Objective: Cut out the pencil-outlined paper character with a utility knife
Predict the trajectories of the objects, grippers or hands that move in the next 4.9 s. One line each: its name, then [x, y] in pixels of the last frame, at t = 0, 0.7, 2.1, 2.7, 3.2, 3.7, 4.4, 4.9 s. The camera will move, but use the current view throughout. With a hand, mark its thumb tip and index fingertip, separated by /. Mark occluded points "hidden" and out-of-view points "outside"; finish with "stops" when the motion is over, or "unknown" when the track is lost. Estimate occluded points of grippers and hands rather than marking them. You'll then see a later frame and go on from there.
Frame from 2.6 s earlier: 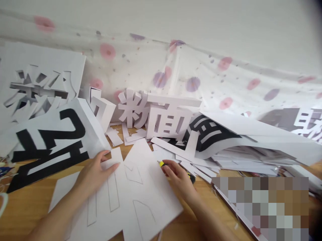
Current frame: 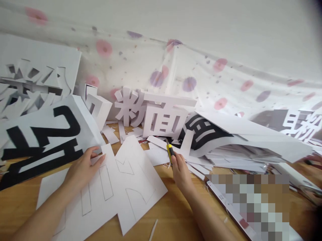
white pencil-outlined paper character: [108, 187] [111, 191] [114, 196] [112, 196] [114, 200] [116, 201] stops
yellow and black utility knife: [172, 154] [164, 166] [168, 180] [165, 207] [169, 190] [155, 193] [157, 199] [157, 200]
left hand: [103, 154]/[99, 150] [108, 158]/[106, 155] [107, 160]/[108, 159] [100, 157]/[98, 158] [98, 159]/[93, 156] [115, 167]/[116, 157] [125, 181]/[122, 159] [126, 181]/[123, 159]
right hand: [174, 155]/[170, 152] [164, 169]/[163, 162] [162, 184]/[160, 167] [161, 226]/[158, 217] [159, 187]/[161, 188] [153, 193]/[155, 198] [157, 201]/[159, 203] [157, 201]/[158, 202]

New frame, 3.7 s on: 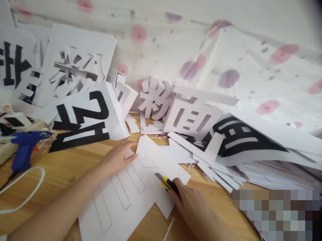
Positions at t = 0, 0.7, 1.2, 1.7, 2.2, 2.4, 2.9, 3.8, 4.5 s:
yellow and black utility knife: [174, 189] [174, 195] [174, 196] [172, 194] [170, 192] [171, 193] [172, 195] [176, 202] [178, 204]
left hand: [137, 153]/[137, 145] [144, 169]/[143, 147] stops
right hand: [172, 189]/[173, 194] [174, 198]/[177, 200] [174, 197]/[175, 199] [180, 201]/[174, 201] [178, 201]/[176, 200] [179, 201]/[176, 198] [183, 207]/[178, 205] [180, 209]/[181, 207] [183, 208]/[183, 209]

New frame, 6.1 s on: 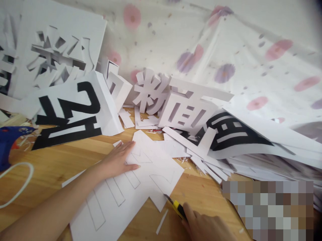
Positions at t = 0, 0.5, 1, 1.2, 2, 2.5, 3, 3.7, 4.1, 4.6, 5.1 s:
yellow and black utility knife: hidden hidden [193, 209] [176, 195] [165, 188] [166, 188] [168, 194] [176, 204] [181, 211] [184, 216] [191, 219]

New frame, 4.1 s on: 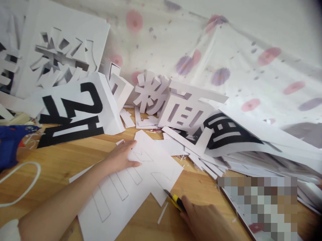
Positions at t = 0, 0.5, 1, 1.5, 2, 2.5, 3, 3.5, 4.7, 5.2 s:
yellow and black utility knife: [180, 204] [183, 209] [190, 211] [173, 190] [166, 185] [166, 186] [164, 183] [163, 183] [177, 197] [187, 210]
right hand: [186, 211]/[184, 209] [190, 217]/[185, 210] [195, 217]/[193, 217] [172, 192]/[174, 195] [168, 188]/[170, 192] [169, 188]/[170, 190] [168, 186]/[169, 190] [169, 188]/[170, 190] [182, 204]/[183, 204] [193, 218]/[191, 216]

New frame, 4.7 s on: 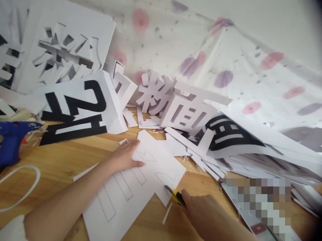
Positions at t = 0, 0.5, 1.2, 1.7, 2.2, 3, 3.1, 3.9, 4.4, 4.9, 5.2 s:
white pencil-outlined paper character: [134, 180] [134, 180] [135, 180] [135, 180] [134, 180] [133, 180] [133, 181] [132, 181] [131, 174] [135, 170] [136, 173]
yellow and black utility knife: [180, 198] [190, 211] [172, 186] [171, 185] [170, 185] [174, 194] [176, 196] [194, 221] [197, 194] [182, 169] [182, 170]
right hand: [186, 205]/[186, 205] [197, 219]/[194, 217] [172, 186]/[177, 192] [172, 188]/[176, 193] [171, 186]/[174, 190] [178, 199]/[180, 200] [181, 202]/[182, 204] [199, 227]/[199, 228] [195, 197]/[196, 198] [183, 173]/[183, 171] [184, 173]/[181, 171]

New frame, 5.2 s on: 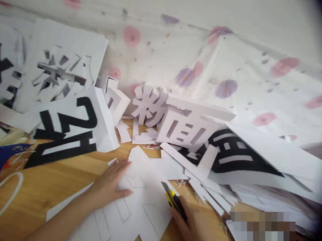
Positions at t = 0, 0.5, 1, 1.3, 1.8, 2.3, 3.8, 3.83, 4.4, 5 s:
white pencil-outlined paper character: [122, 202] [121, 207] [121, 210] [121, 209] [121, 212] [120, 213] [109, 214] [109, 215] [107, 219] [106, 219]
yellow and black utility knife: [175, 202] [179, 209] [193, 211] [188, 209] [180, 213] [185, 229] [172, 217] [169, 217] [150, 215] [149, 215]
left hand: [129, 190]/[130, 163] [130, 191]/[132, 164] [127, 184]/[129, 161] [123, 177]/[128, 161] [125, 180]/[126, 162] [116, 161]/[115, 153] [133, 179]/[134, 164] [134, 181]/[135, 166] [134, 201]/[136, 175] [134, 201]/[137, 175]
right hand: [177, 207]/[174, 203] [177, 213]/[174, 212] [187, 206]/[187, 207] [183, 209]/[184, 204] [175, 217]/[175, 210] [175, 212]/[177, 219] [167, 220]/[169, 227] [165, 222]/[169, 228] [147, 219]/[153, 218] [146, 218]/[153, 219]

